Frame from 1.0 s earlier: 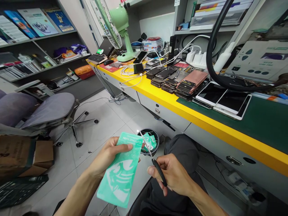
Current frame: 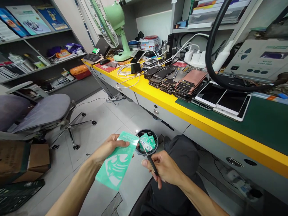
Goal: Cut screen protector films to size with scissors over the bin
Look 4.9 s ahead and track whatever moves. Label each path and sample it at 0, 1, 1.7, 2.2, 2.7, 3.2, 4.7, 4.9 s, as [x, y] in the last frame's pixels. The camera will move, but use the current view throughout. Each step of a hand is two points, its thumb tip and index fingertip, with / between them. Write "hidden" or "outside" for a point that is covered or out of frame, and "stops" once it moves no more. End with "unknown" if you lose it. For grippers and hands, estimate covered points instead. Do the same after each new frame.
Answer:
green screen protector film: [118, 161] [126, 144] [125, 143] [122, 152] [128, 139] [124, 123] [124, 128] [124, 129]
black-handled scissors: [148, 156] [143, 144] [150, 141] [152, 138] [168, 132] [173, 136] [172, 155] [171, 161]
left hand: [131, 144]/[136, 143] [134, 138]/[137, 140] [134, 138]/[137, 139] [134, 146]/[130, 152] [103, 122]/[128, 136] [134, 135]/[139, 139] [140, 138]/[142, 142] [140, 139]/[141, 139]
right hand: [143, 161]/[153, 173] [139, 146]/[144, 155] [145, 143]/[147, 148] [145, 146]/[144, 148] [154, 140]/[154, 145] [151, 146]/[150, 151] [154, 171]/[152, 167] [158, 175]/[160, 176]

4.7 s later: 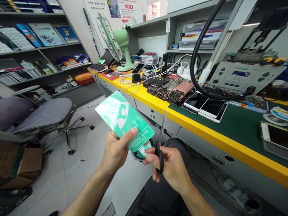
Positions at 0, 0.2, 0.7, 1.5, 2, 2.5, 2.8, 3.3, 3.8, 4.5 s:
green screen protector film: [126, 121] [125, 122] [123, 121] [122, 123] [123, 122] [123, 122] [122, 122] [120, 126] [119, 126] [120, 124]
black-handled scissors: [161, 145] [161, 151] [160, 161] [153, 157] [155, 157] [156, 157] [155, 157] [148, 157] [142, 155] [142, 156]
left hand: [137, 129]/[138, 133] [137, 130]/[138, 131] [136, 129]/[135, 127] [134, 129]/[132, 128] [136, 129]/[133, 127] [137, 128]/[133, 127] [136, 128]/[134, 127] [132, 130]/[130, 132] [128, 131]/[127, 133] [128, 129]/[128, 132]
right hand: [146, 154]/[145, 156] [150, 159]/[152, 165] [148, 178]/[153, 175] [144, 174]/[148, 177] [147, 174]/[150, 177] [148, 175]/[151, 178] [146, 174]/[151, 178] [138, 167]/[148, 176] [134, 163]/[143, 173] [133, 167]/[142, 173]

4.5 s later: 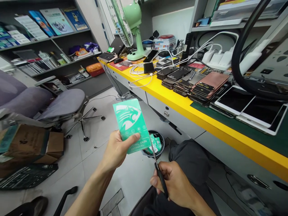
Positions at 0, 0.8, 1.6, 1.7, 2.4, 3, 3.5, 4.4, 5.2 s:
green screen protector film: [132, 125] [137, 125] [142, 125] [142, 125] [142, 125] [142, 125] [142, 126] stops
black-handled scissors: [157, 165] [163, 168] [169, 171] [169, 170] [168, 170] [167, 170] [166, 171] [167, 172] [169, 171]
left hand: [142, 134]/[141, 136] [149, 135]/[146, 138] [152, 136]/[150, 137] [152, 135]/[150, 135] [152, 135]/[150, 136] [151, 134]/[149, 135] [154, 136]/[151, 140] stops
right hand: [147, 180]/[157, 184] [154, 188]/[162, 190] [167, 188]/[164, 190] [167, 187]/[164, 190] [160, 191]/[168, 191] [158, 184]/[166, 191] [158, 186]/[164, 190] [157, 186]/[163, 192] [162, 189]/[167, 192]

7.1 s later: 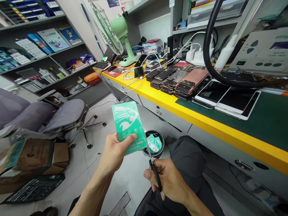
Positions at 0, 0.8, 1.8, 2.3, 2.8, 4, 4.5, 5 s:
green screen protector film: [130, 128] [131, 130] [133, 130] [133, 134] [134, 137] [134, 133] [128, 131] [127, 133]
black-handled scissors: [152, 163] [148, 159] [151, 161] [152, 162] [151, 164] [153, 158] [156, 155] [158, 156]
left hand: [138, 134]/[136, 138] [138, 136]/[137, 138] [141, 137]/[139, 138] [141, 140]/[139, 142] [141, 142]/[139, 146] [142, 140]/[140, 142] [137, 140]/[137, 140] [137, 141]/[136, 143]
right hand: [143, 172]/[152, 182] [141, 166]/[148, 179] [147, 169]/[147, 179] [144, 171]/[148, 179] [144, 171]/[151, 182] [147, 164]/[151, 176] [149, 162]/[152, 172] [148, 162]/[152, 170]

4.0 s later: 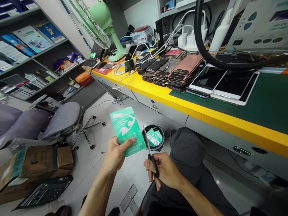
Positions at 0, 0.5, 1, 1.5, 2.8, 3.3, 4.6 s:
green screen protector film: [128, 131] [121, 131] [119, 132] [128, 143] [144, 175] [146, 178] [146, 181]
black-handled scissors: [151, 154] [153, 151] [155, 151] [166, 132] [162, 159] [165, 166] [171, 168]
left hand: [137, 138]/[135, 140] [131, 138]/[131, 139] [130, 140]/[131, 142] [138, 152]/[140, 157] [143, 144]/[148, 144] [148, 146]/[145, 158] [145, 149]/[140, 163]
right hand: [144, 162]/[149, 172] [146, 159]/[150, 168] [145, 159]/[150, 166] [151, 144]/[153, 143] [160, 170]/[160, 173] [158, 183]/[156, 176] [166, 190]/[173, 186]

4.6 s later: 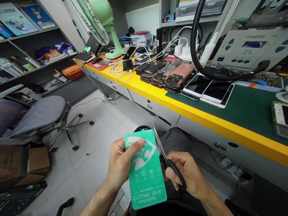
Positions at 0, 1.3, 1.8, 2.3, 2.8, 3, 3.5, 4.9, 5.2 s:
green screen protector film: [145, 169] [142, 157] [142, 157] [143, 154] [145, 155] [145, 157] [146, 162] [145, 166] [143, 169]
black-handled scissors: [166, 158] [168, 152] [167, 152] [168, 151] [169, 153] [169, 153] [167, 156] stops
left hand: [144, 140]/[139, 154] [141, 132]/[139, 140] [142, 132]/[139, 139] [142, 131]/[139, 140] [144, 133]/[144, 141] [145, 134]/[142, 145] [145, 137]/[140, 150] [148, 140]/[144, 150] [149, 142]/[146, 150]
right hand: [162, 177]/[167, 175] [165, 164]/[169, 171] [164, 165]/[170, 171] [165, 161]/[168, 168] [165, 162]/[169, 169] [166, 164]/[167, 168] [163, 172]/[167, 172] [167, 166]/[168, 170] [168, 168]/[168, 171]

